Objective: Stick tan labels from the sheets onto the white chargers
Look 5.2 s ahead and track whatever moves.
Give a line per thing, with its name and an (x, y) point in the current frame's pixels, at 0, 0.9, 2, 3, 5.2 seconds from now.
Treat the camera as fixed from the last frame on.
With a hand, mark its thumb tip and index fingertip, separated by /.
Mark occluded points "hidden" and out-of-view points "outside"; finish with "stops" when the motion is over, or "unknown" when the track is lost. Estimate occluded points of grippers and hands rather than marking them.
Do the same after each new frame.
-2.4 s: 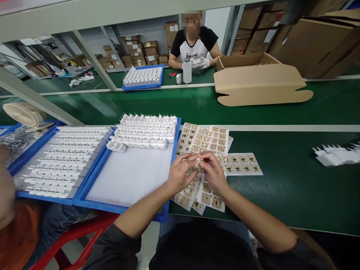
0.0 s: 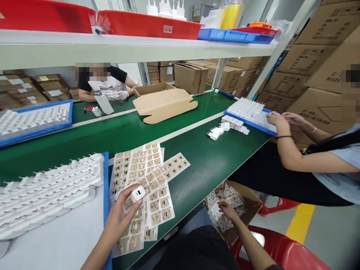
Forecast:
white charger: (138, 194) (200, 146) (206, 140) stops
narrow sheet of tan labels: (172, 168) (172, 168) (172, 168) (178, 170) (182, 172)
left hand: (139, 199)/(137, 187) (146, 204)/(145, 185) (121, 192)/(121, 191) (119, 188)/(122, 180) unknown
right hand: (213, 200)/(214, 203) (200, 150)/(200, 145) (128, 194)/(128, 191) (126, 195)/(122, 194) (125, 200)/(131, 200)

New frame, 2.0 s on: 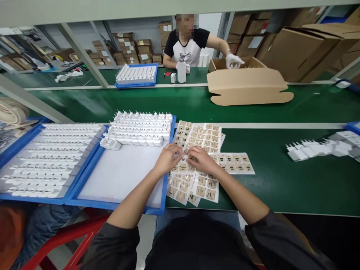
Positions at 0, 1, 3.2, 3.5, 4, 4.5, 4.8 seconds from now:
white charger: (115, 146) (115, 146) (115, 146) (110, 142) (122, 142) (187, 153) (190, 158)
tan label: hidden (185, 157) (185, 163) (185, 161) (187, 159) (198, 154) (198, 160)
narrow sheet of tan labels: (233, 163) (242, 168) (242, 171) stops
left hand: (183, 156)/(183, 155) (185, 153)/(186, 147) (66, 123)/(57, 109) (118, 145)/(112, 139) (130, 144)/(116, 140) (192, 159)/(186, 148) (195, 167)/(192, 154)
right hand: (186, 160)/(186, 157) (187, 161)/(184, 158) (186, 164)/(188, 166) (186, 162)/(188, 163) (188, 157)/(189, 159) (201, 157)/(200, 155) (202, 160)/(201, 159)

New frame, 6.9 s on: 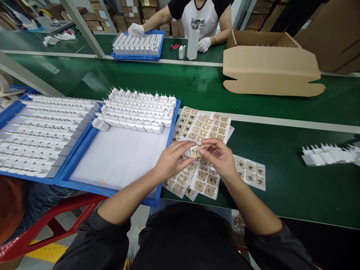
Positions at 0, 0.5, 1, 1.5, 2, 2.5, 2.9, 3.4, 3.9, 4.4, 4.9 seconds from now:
tan label: (196, 151) (195, 152) (195, 152) (195, 154) (195, 154) (196, 156) (198, 157) (198, 158) (196, 154) (198, 155) (197, 159)
left hand: (194, 158)/(198, 144) (194, 158)/(197, 145) (193, 157)/(197, 145) (192, 157)/(197, 146) (190, 156)/(197, 145) (191, 156)/(200, 147) (192, 157)/(202, 149) (192, 158)/(202, 151) (195, 158)/(199, 144) (196, 158)/(202, 146) (195, 159)/(203, 148)
right hand: (200, 151)/(201, 143) (199, 150)/(201, 142) (199, 151)/(200, 143) (198, 151)/(198, 144) (198, 151)/(200, 140) (198, 151)/(198, 147) (200, 150)/(201, 148) (203, 154)/(203, 150) (200, 154)/(198, 146) (194, 160)/(200, 149) (198, 155)/(201, 150)

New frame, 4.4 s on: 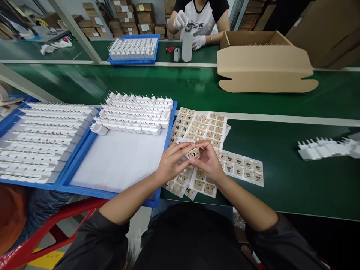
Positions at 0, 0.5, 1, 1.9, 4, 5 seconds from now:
white charger: (193, 154) (193, 157) (195, 157) (194, 154) (202, 165) outside
left hand: (192, 158)/(197, 145) (192, 159)/(199, 147) (192, 158)/(200, 147) (194, 160)/(197, 144) (196, 169)/(199, 157) (197, 173)/(201, 163)
right hand: (191, 159)/(196, 148) (194, 154)/(197, 149) (198, 151)/(198, 150) (200, 150)/(197, 148) (291, 213)/(276, 194) outside

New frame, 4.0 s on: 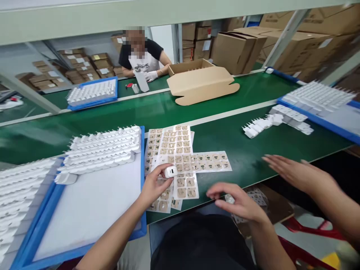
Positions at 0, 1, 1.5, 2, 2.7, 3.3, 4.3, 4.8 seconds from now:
white charger: (170, 172) (291, 139) (281, 132) (281, 132) (281, 132) hidden hidden hidden
white charger: (129, 157) (129, 157) (129, 157) (128, 156) (152, 156) (158, 155) stops
left hand: (171, 177)/(171, 166) (174, 181)/(175, 170) (165, 169)/(168, 166) (128, 161)/(125, 150) (152, 159)/(146, 156) (157, 159)/(152, 154) stops
right hand: (234, 179)/(226, 171) (282, 140)/(291, 140) unknown

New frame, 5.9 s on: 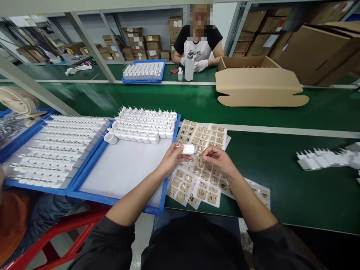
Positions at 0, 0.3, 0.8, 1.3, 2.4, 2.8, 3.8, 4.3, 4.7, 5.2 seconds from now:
white charger: (188, 149) (192, 154) (193, 157) (197, 162) (196, 162) (195, 162) (196, 163) (196, 163) (195, 159) (200, 163)
tan label: (201, 156) (201, 163) (199, 167) (199, 161) (198, 162) (198, 162) (198, 162) (198, 162) (196, 159) (201, 162)
left hand: (185, 145)/(182, 147) (188, 154)/(191, 148) (196, 165)/(196, 150) (196, 167)/(202, 155) (197, 168)/(202, 155) (196, 168)/(201, 155) (195, 167)/(202, 156) (195, 165)/(202, 155) (196, 165)/(198, 151) (197, 165)/(201, 157)
right hand: (202, 157)/(203, 157) (203, 165)/(204, 164) (200, 168)/(201, 167) (205, 157)/(207, 151) (203, 157)/(205, 151) (203, 157)/(204, 151) (201, 158)/(203, 150) (200, 158)/(203, 149) (200, 160)/(197, 151) (196, 163)/(200, 157)

